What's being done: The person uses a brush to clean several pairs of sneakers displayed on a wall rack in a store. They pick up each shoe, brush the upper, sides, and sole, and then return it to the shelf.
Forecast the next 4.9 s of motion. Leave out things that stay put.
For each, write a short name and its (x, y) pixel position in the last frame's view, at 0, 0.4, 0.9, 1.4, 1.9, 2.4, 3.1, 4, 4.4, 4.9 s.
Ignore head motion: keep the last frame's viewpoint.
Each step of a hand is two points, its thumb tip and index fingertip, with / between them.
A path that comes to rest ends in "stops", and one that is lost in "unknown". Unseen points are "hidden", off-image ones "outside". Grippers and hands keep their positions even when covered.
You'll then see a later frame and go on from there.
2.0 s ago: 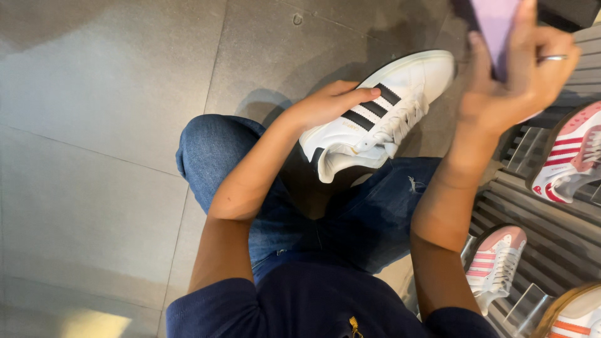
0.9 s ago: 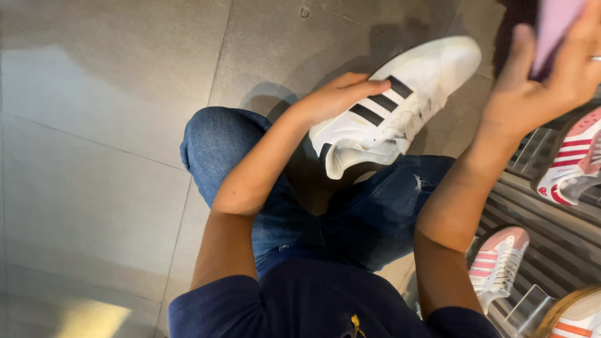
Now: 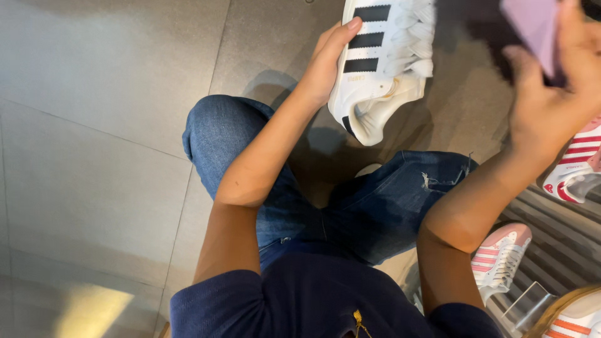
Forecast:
lilac brush with dark bristles: (526, 33) (557, 38) (500, 39) (433, 69) (434, 41) (446, 36) (521, 38) (511, 42) (480, 64) (479, 51)
white sneaker with black stripes: (385, 54) (384, 57) (351, 38) (325, 54) (349, 56) (371, 54) (380, 58) (370, 56) (358, 54) (350, 53)
left hand: (359, 27)/(373, 42) (356, 33)/(366, 44) (298, 3)/outside (282, 12)/(315, 11) (312, 20)/(327, 15) (345, 26)/(357, 33) (338, 50)/(373, 44) (343, 49)/(358, 18) (319, 35)/(339, 26) (317, 30)/(332, 22)
right hand: (512, 50)/(575, 4) (545, 39)/outside (505, 63)/(536, 15) (432, 88)/(447, 47) (435, 63)/(475, 17) (444, 60)/(489, 9) (508, 44)/(587, 2) (503, 51)/(554, 16) (492, 83)/(530, 52) (501, 70)/(522, 32)

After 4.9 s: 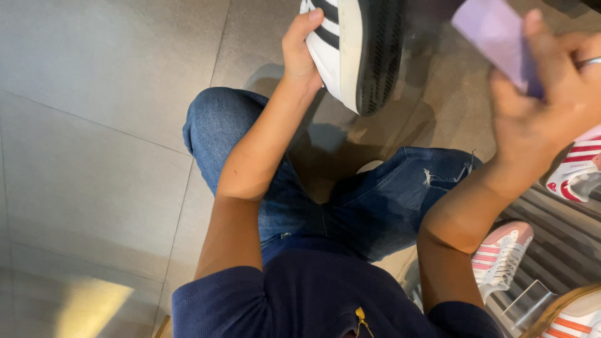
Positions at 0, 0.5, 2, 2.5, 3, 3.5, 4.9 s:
lilac brush with dark bristles: (490, 39) (530, 46) (500, 27) (594, 7) (533, 22) outside (455, 26)
white sneaker with black stripes: (355, 42) (348, 43) (378, 58) (398, 43) (393, 54) (400, 52) outside
left hand: (321, 18)/(337, 9) (326, 37)/(329, 7) (346, 44)/(372, 20) (364, 48)/(392, 15) (373, 50)/(397, 20) (379, 55)/(398, 24) outside
right hand: (513, 60)/(536, 18) (512, 66)/(580, 30) (485, 48)/(572, 18) (554, 32)/outside (506, 67)/(590, 23) (551, 31)/outside (463, 55)/outside

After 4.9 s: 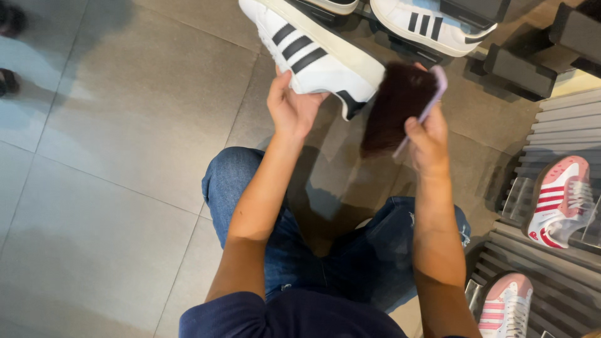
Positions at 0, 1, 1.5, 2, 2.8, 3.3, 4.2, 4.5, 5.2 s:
lilac brush with dark bristles: (402, 108) (540, 76) (542, 53) (536, 47) (517, 60) (500, 61) (504, 86) (521, 94) (544, 94)
white sneaker with black stripes: (312, 54) (455, 16) outside outside stops
white sneaker with black stripes: (430, 25) (430, 25) (430, 25) (430, 25) (430, 25) (429, 20) (426, 45) (404, 67) (406, 56)
left hand: (291, 78)/(292, 52) (420, 26)/outside outside outside outside (407, 7)/outside (405, 41)/(378, 35) (387, 49)/(359, 34) (326, 22)/(315, 5)
right hand: (409, 124)/(418, 81) (574, 78)/(544, 62) (591, 49)/(558, 26) (578, 45)/(552, 21) (567, 53)/(543, 33) (543, 62)/(523, 38) (551, 79)/(513, 63) (568, 88)/(523, 77) (565, 90)/(524, 80)

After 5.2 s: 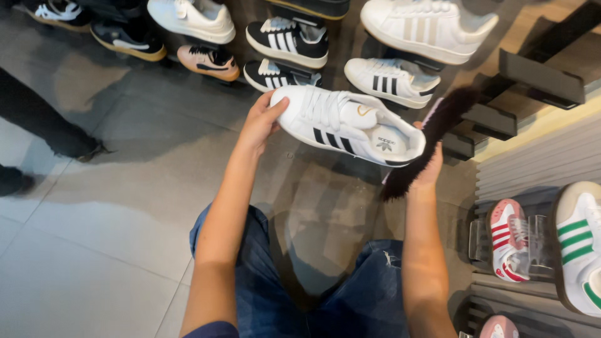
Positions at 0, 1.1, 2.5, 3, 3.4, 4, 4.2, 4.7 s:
lilac brush with dark bristles: (430, 139) (360, 163) (373, 138) (393, 127) (413, 120) (416, 120) (388, 119) (355, 151)
white sneaker with black stripes: (347, 127) (299, 134) (332, 126) (336, 133) (342, 136) (341, 135) (334, 136) (289, 102)
left hand: (288, 103)/(282, 96) (305, 132)/(318, 123) (325, 147)/(326, 137) (326, 152)/(327, 136) (326, 157)/(328, 138) (322, 157)/(324, 138) (322, 155)/(323, 135) (285, 122)/(282, 108)
right hand: (439, 135)/(417, 132) (370, 157)/(345, 150) (374, 140)/(384, 121) (394, 129)/(407, 114) (413, 128)/(432, 113) (416, 127)/(436, 111) (388, 131)/(410, 114) (362, 162)/(362, 143)

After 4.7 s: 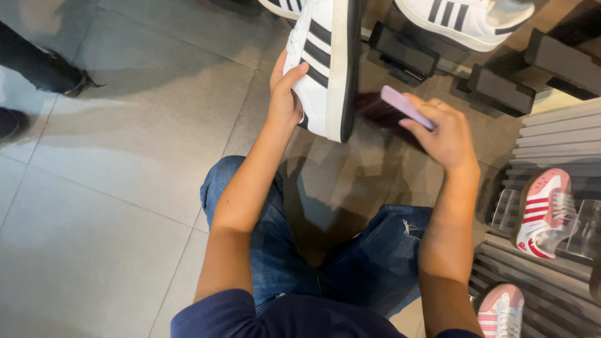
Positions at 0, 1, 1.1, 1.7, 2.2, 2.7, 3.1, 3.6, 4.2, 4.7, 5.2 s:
lilac brush with dark bristles: (396, 113) (410, 92) (392, 97) (450, 93) (461, 88) (516, 95) (407, 101) (416, 101) (415, 97) (431, 90) (402, 97)
white sneaker with black stripes: (324, 64) (323, 74) (326, 77) (352, 88) (363, 105) (382, 108) (346, 101) (300, 73) (303, 69) (351, 76) (370, 85)
left hand: (308, 71)/(304, 46) (296, 76)/(299, 49) (297, 74)/(303, 46) (317, 96)/(328, 65) (332, 108)/(347, 78) (343, 117)/(359, 85) (329, 93)/(335, 59) (271, 57)/(269, 35) (282, 59)/(284, 47) (342, 91)/(325, 58) (358, 115)/(343, 71)
right hand: (404, 128)/(407, 102) (410, 112)/(444, 88) (400, 114)/(425, 93) (440, 115)/(490, 91) (457, 107)/(505, 89) (507, 104)/(565, 93) (411, 128)/(435, 99) (418, 115)/(433, 87) (415, 119)/(443, 87) (431, 109)/(464, 86) (398, 115)/(428, 97)

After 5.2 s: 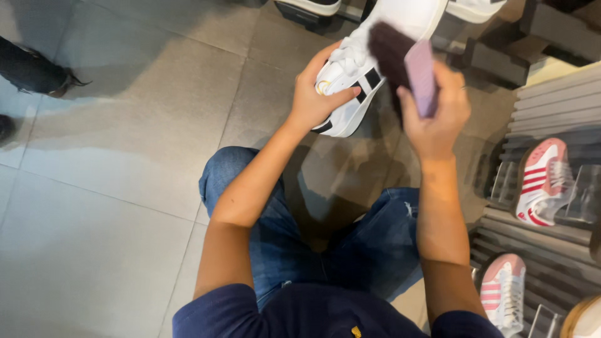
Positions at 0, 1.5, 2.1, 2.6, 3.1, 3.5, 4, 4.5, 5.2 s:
lilac brush with dark bristles: (406, 73) (453, 70) (406, 100) (394, 100) (400, 102) (422, 93) (414, 86) (422, 86) (445, 73)
white sneaker with black stripes: (371, 64) (364, 67) (365, 64) (344, 58) (324, 22) (325, 40) (332, 48) (309, 33) (320, 49)
left hand: (360, 96)/(342, 50) (340, 114)/(335, 46) (343, 116)/(343, 49) (331, 98)/(324, 31) (281, 41)/(301, 7) (331, 81)/(335, 54) (346, 100)/(350, 86) (336, 85)/(331, 62) (363, 81)/(339, 72)
right hand: (402, 92)/(432, 70) (448, 72)/(488, 44) (405, 117)/(434, 76) (393, 108)/(407, 67) (428, 98)/(420, 74) (446, 76)/(433, 61) (427, 82)/(439, 58) (427, 77)/(446, 78) (442, 76)/(472, 72)

